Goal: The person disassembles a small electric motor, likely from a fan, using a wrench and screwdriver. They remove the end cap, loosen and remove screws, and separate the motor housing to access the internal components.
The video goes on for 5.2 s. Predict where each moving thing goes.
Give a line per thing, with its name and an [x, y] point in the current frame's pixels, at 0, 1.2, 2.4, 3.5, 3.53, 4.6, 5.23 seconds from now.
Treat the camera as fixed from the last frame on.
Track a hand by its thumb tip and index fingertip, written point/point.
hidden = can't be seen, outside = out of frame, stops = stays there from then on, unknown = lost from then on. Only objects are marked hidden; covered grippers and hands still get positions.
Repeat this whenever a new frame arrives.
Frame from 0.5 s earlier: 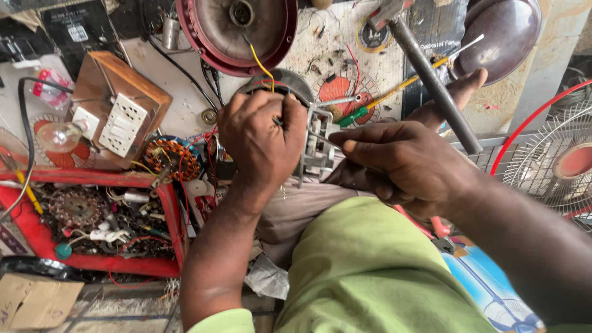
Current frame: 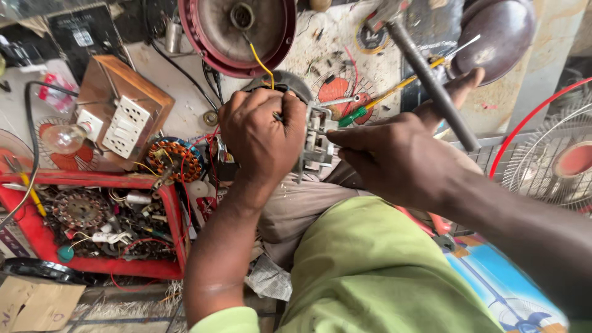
small grey metal electric motor: [313, 141] [299, 149] [304, 148] [308, 148] [308, 148] [311, 147] [313, 152]
small screwdriver with yellow handle: [326, 135] [329, 161] [326, 151] [318, 153] [323, 156] [328, 147] [329, 144]
left hand: [289, 93]/[288, 107] [280, 107]/[285, 115] [287, 107]/[279, 124] [289, 102]/[282, 122] [290, 103]/[283, 122] [298, 92]/[285, 116] [299, 98]/[288, 119]
right hand: [348, 154]/[331, 136] [341, 177]/[329, 156] [342, 160]/[329, 146] [341, 166]/[327, 164] [342, 163]/[329, 167] [343, 159]/[328, 146] [344, 164]/[336, 145]

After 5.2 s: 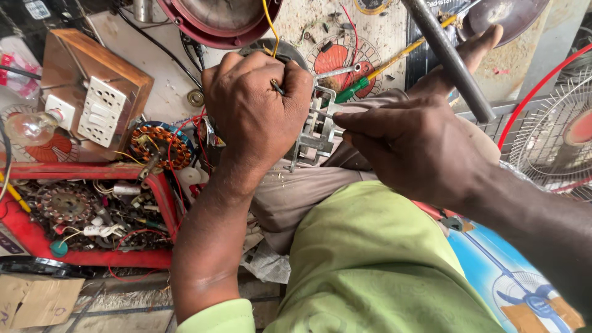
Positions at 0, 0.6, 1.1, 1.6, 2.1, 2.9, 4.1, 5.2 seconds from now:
small grey metal electric motor: [313, 127] [286, 100] [277, 106] [280, 105] [293, 120] [294, 119] [297, 114] [316, 127]
small screwdriver with yellow handle: [331, 117] [352, 117] [334, 112] [326, 109] [316, 108] [317, 106] [335, 109] [350, 115]
left hand: [294, 64]/[283, 90] [271, 35]/[253, 60] [267, 37]/[248, 63] [272, 35]/[254, 64] [271, 51]/[262, 81] [275, 70]/[262, 70] [302, 66]/[286, 78] [319, 76]/[298, 99]
right hand: [349, 140]/[339, 117] [363, 136]/[347, 105] [343, 126]/[327, 97] [338, 127]/[326, 98] [330, 125]/[317, 112] [334, 112]/[316, 110] [350, 116]/[330, 103] [362, 114]/[350, 112]

